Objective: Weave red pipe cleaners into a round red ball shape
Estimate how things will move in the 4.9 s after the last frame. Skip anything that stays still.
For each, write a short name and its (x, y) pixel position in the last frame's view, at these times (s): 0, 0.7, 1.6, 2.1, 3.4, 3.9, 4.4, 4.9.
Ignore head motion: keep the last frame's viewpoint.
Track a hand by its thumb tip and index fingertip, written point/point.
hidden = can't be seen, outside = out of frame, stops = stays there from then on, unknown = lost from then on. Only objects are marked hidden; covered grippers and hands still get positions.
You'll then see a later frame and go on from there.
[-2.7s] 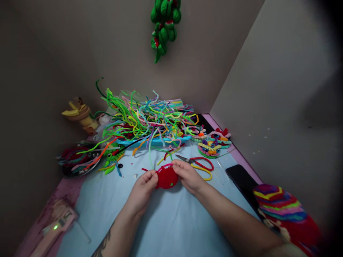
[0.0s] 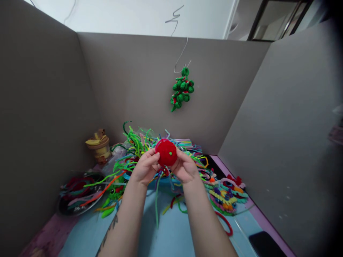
red woven pipe cleaner ball: (166, 153) (165, 154) (154, 143) (147, 140) (160, 141) (162, 143) stops
left hand: (161, 154)/(164, 148) (162, 153)/(160, 146) (151, 147)/(149, 140) (147, 145)/(142, 139) (157, 148)/(153, 142) (157, 148)/(153, 142) (159, 149)/(155, 142) (160, 150)/(155, 142)
right hand: (175, 151)/(173, 146) (173, 152)/(172, 148) (173, 147)/(165, 153) (168, 162)/(169, 164) (176, 149)/(181, 148) (174, 151)/(177, 153) (170, 153)/(173, 155) (174, 150)/(175, 151)

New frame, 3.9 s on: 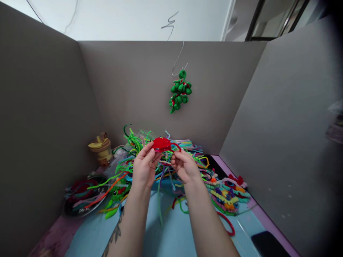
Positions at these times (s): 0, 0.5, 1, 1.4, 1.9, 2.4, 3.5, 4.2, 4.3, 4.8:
left hand: (157, 149)/(153, 144) (158, 150)/(155, 144) (160, 151)/(155, 144) (159, 153)/(155, 145) (159, 151)/(155, 144) (159, 151)/(156, 145) (159, 151)/(152, 146) (158, 151)/(151, 146) (158, 151)/(152, 146) (164, 154)/(153, 142)
right hand: (173, 153)/(177, 154) (170, 154)/(173, 156) (173, 151)/(174, 152) (174, 151)/(175, 147) (170, 152)/(170, 152) (174, 153)/(170, 152) (164, 158)/(159, 159) (172, 153)/(169, 151) (173, 153)/(168, 152) (171, 156)/(166, 157)

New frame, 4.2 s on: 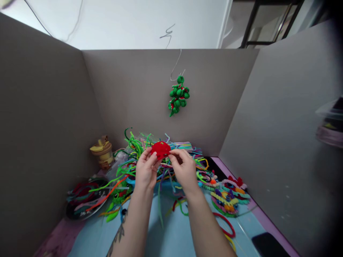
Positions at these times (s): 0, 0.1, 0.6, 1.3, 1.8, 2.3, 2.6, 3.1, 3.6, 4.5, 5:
red woven pipe cleaner ball: (161, 149) (162, 149) (161, 148) (158, 150) (159, 151) (158, 150) (167, 150) (169, 156) (166, 149) (165, 150) (162, 148)
left hand: (158, 153)/(151, 149) (158, 154)/(152, 149) (164, 156)/(153, 145) (159, 152)/(150, 145) (160, 154)/(151, 145) (161, 158)/(155, 146) (169, 163)/(171, 152) (172, 163)/(168, 150) (157, 153)/(156, 147) (164, 157)/(156, 157) (164, 157)/(154, 161)
right hand: (172, 155)/(169, 154) (172, 155)/(168, 155) (170, 158)/(166, 159) (171, 157)/(169, 157) (169, 159)/(165, 160) (165, 163)/(159, 159) (170, 158)/(165, 157) (181, 154)/(180, 149) (173, 155)/(176, 152) (169, 154)/(170, 153) (166, 155)/(166, 154)

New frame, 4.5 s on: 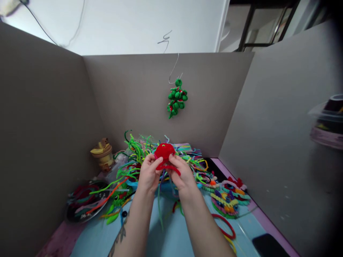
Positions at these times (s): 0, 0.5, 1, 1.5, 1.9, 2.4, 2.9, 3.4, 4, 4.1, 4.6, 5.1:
red woven pipe cleaner ball: (165, 152) (161, 150) (165, 150) (158, 149) (160, 155) (163, 155) (168, 153) (163, 153) (161, 153) (161, 153) (153, 151) (155, 152)
left hand: (163, 158)/(156, 159) (163, 158)/(153, 163) (166, 158)/(155, 153) (159, 155)/(152, 148) (161, 156)/(153, 155) (165, 159)/(157, 152) (169, 160)/(160, 149) (164, 158)/(159, 153) (162, 157)/(157, 153) (162, 157)/(157, 153) (152, 154)/(147, 151) (155, 155)/(151, 152)
right hand: (168, 155)/(169, 154) (165, 157)/(165, 155) (168, 156)/(168, 156) (160, 163)/(158, 161) (169, 156)/(169, 156) (173, 152)/(175, 154) (177, 152)/(180, 152) (171, 154)/(174, 154) (171, 154)/(173, 155) (170, 154)/(173, 155) (173, 156)/(171, 152) (172, 156)/(170, 155)

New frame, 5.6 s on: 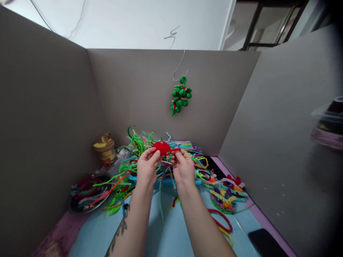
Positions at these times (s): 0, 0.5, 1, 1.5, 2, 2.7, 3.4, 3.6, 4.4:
left hand: (160, 151)/(155, 149) (161, 151)/(156, 149) (162, 151)/(159, 149) (162, 151)/(159, 148) (158, 150)/(155, 147) (161, 150)/(158, 147) (167, 153)/(163, 148) (167, 153)/(162, 148) (165, 152)/(160, 149)
right hand: (175, 150)/(176, 151) (174, 152)/(175, 153) (173, 153)/(173, 153) (177, 152)/(178, 155) (177, 152)/(177, 150) (177, 153)/(175, 151) (177, 150)/(177, 153) (177, 151)/(176, 153) (168, 158)/(162, 159)

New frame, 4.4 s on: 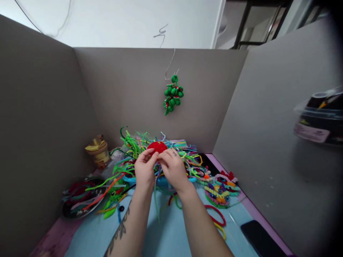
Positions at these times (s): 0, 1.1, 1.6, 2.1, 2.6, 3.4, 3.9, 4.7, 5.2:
right hand: (161, 158)/(156, 160) (166, 152)/(167, 153) (165, 151)/(165, 151) (164, 154)/(164, 149) (171, 149)/(169, 151) (168, 150)/(164, 152) (168, 152)/(166, 156) (173, 154)/(170, 154) (172, 153)/(170, 156)

